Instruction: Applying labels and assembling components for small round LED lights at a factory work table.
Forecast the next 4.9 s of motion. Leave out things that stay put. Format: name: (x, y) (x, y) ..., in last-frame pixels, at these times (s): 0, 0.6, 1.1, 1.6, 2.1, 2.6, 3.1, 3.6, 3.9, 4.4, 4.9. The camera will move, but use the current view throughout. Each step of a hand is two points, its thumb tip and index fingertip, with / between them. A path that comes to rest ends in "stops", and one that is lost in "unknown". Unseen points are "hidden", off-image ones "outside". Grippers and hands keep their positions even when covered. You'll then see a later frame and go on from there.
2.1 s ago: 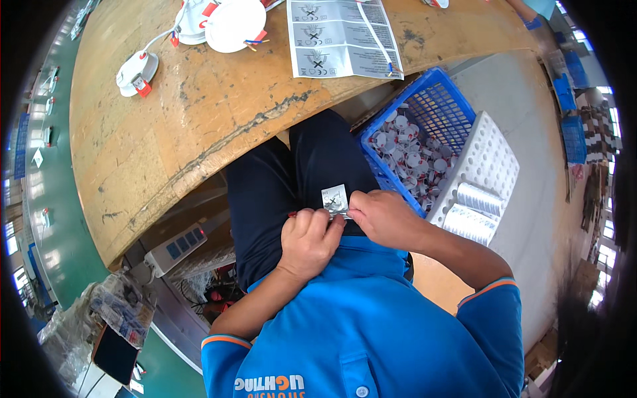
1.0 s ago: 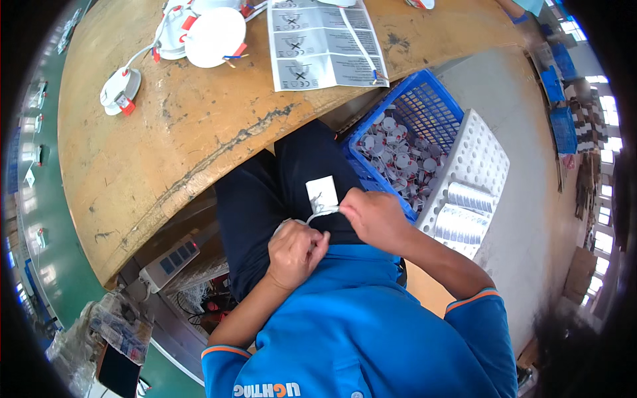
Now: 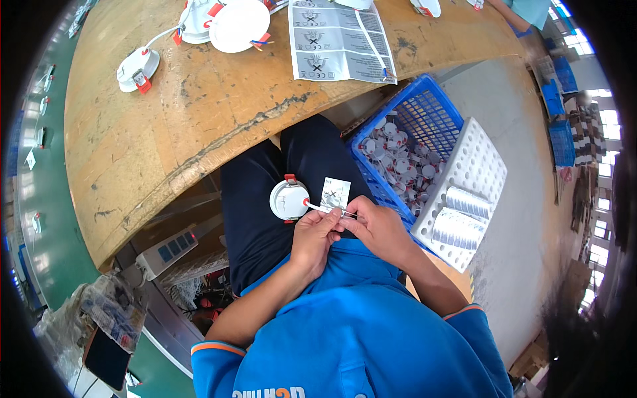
round white LED light with labeled cable: (290, 200) (283, 199) (285, 196) (282, 198) (275, 189) (277, 194) stops
thin metal blade: (349, 213) (333, 195) (336, 196) hidden hidden hidden hidden hidden hidden hidden hidden
left hand: (336, 210)/(340, 212) (327, 200)/(332, 201) (327, 199)/(334, 201) (312, 194)/(320, 202) (330, 189)/(328, 176) (337, 182)/(336, 182) (335, 179)/(334, 179) (337, 180)/(336, 179) (334, 178)/(335, 176) (334, 176)/(335, 175) (333, 172)/(334, 171)
right hand: (350, 214)/(356, 214) (341, 197)/(350, 199) (344, 195)/(349, 196) (343, 194)/(347, 196) (343, 197)/(346, 196) (347, 196)/(352, 194) (345, 191)/(353, 188) (348, 188)/(350, 188) (346, 186)/(350, 186) stops

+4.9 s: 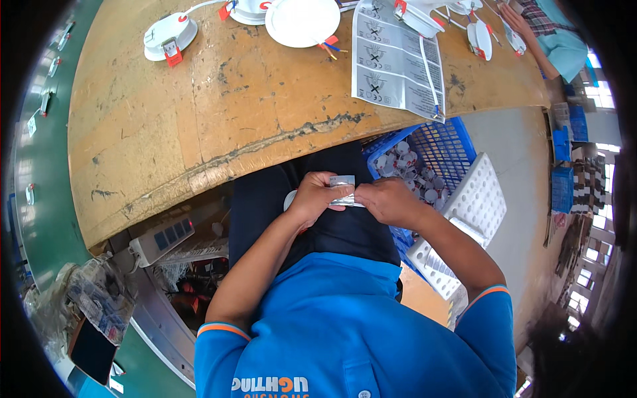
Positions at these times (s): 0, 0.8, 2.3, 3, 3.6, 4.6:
right hand: (362, 201)/(365, 200) (363, 207)/(367, 206) (368, 211)/(363, 202) (372, 208)/(375, 204) (380, 207)/(384, 205) (388, 205)/(391, 203)

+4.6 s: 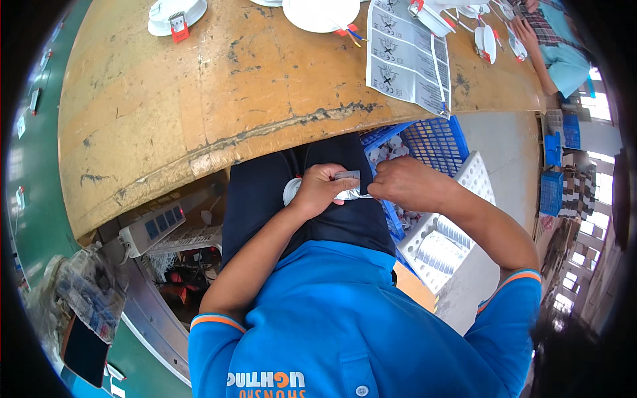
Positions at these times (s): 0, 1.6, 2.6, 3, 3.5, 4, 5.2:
round white LED light with labeled cable: (292, 191) (287, 191) (287, 195) (286, 193) (302, 209) (303, 210) (356, 240)
thin metal blade: (363, 195) hidden (370, 177) (362, 169) (369, 171) (363, 176) (373, 198)
left hand: (356, 183)/(355, 183) (340, 172)/(343, 173) (340, 169)/(340, 171) (341, 168)/(341, 169) (344, 195)/(345, 169) (341, 197)/(338, 189) (335, 199)/(339, 194)
right hand: (388, 197)/(391, 195) (398, 187)/(390, 186) (356, 201)/(359, 192) (353, 188)/(355, 190) (360, 189)/(359, 192) (359, 192)/(358, 185) (366, 221)/(366, 213)

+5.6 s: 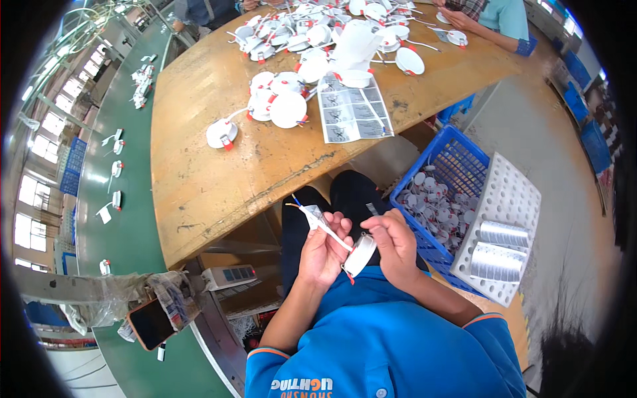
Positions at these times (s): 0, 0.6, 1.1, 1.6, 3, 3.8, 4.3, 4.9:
round white LED light with labeled cable: (360, 255) (375, 249) (324, 261) (349, 281) (322, 256) (325, 288) (333, 280) (337, 280)
thin metal blade: (372, 210) hidden hidden (327, 228) (319, 258) hidden hidden (329, 247)
left hand: (320, 220)/(328, 218) (327, 224)/(331, 212) (299, 235)/(305, 236) (337, 260)/(337, 254) (302, 257)/(299, 257) (311, 257)/(307, 246) (312, 253)/(310, 249) (315, 252)/(316, 249)
right hand: (370, 228)/(366, 226) (392, 199)/(378, 221) (335, 254)/(334, 253) (332, 250)/(331, 246) (331, 254)/(336, 241) (321, 266)/(323, 269) (324, 262)/(326, 265) (328, 261)/(329, 263)

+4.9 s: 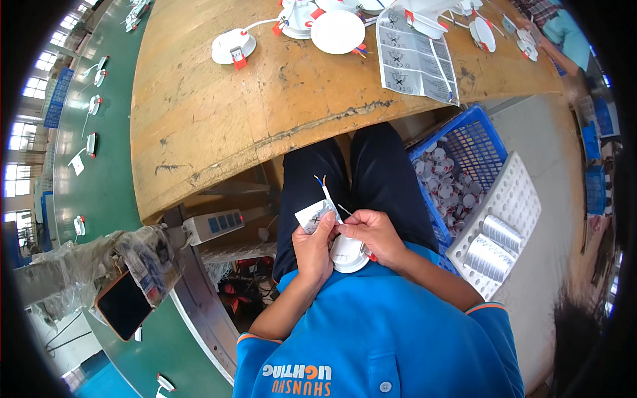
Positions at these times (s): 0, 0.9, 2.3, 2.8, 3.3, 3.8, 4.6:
round white LED light with labeled cable: (349, 253) (410, 236) (360, 189) (358, 189) (340, 194) (335, 193) (331, 196)
thin metal blade: (345, 211) (419, 205) (373, 206) (348, 200) (321, 179) (317, 188) (318, 197)
left hand: (329, 215)/(329, 211) (398, 194)/(396, 197) (324, 221)/(334, 214) (320, 216)/(317, 206) (291, 185)/(294, 184) (290, 190)/(293, 189) (297, 193)/(296, 191)
right hand: (342, 228)/(342, 230) (431, 217)/(431, 212) (387, 211)/(384, 205) (364, 203)/(365, 198) (342, 181)/(341, 182) (340, 191)/(343, 195) (342, 197)/(339, 200)

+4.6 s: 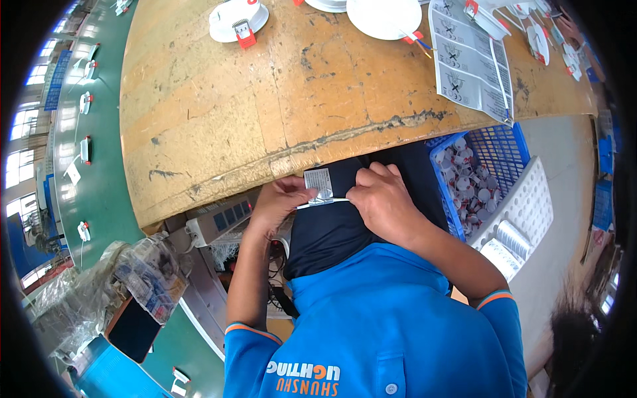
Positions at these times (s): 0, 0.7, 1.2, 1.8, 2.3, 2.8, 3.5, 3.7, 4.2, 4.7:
round white LED light with labeled cable: (350, 197) (359, 174) (360, 174) (360, 174) (359, 174) (360, 175) (359, 175) (360, 176) (369, 186) (383, 226)
thin metal blade: (336, 199) (340, 196) (341, 196) (341, 196) (340, 196) (341, 196) (350, 194) (353, 193) (360, 191) (398, 163)
left hand: (312, 191)/(310, 187) (320, 196)/(322, 189) (320, 197)/(319, 189) (321, 197)/(320, 189) (320, 198)/(320, 190) (319, 197)/(321, 189) (320, 196)/(320, 188) (323, 198)/(322, 190) (333, 205)/(337, 202) (392, 220)/(390, 207)
right hand: (363, 202)/(360, 204) (367, 198)/(363, 197) (369, 198)/(364, 196) (368, 201)/(363, 198) (367, 201)/(364, 198) (368, 199)/(365, 197) (366, 204)/(366, 201) (364, 203)/(358, 197) (381, 193)/(382, 188) (402, 188)/(402, 193)

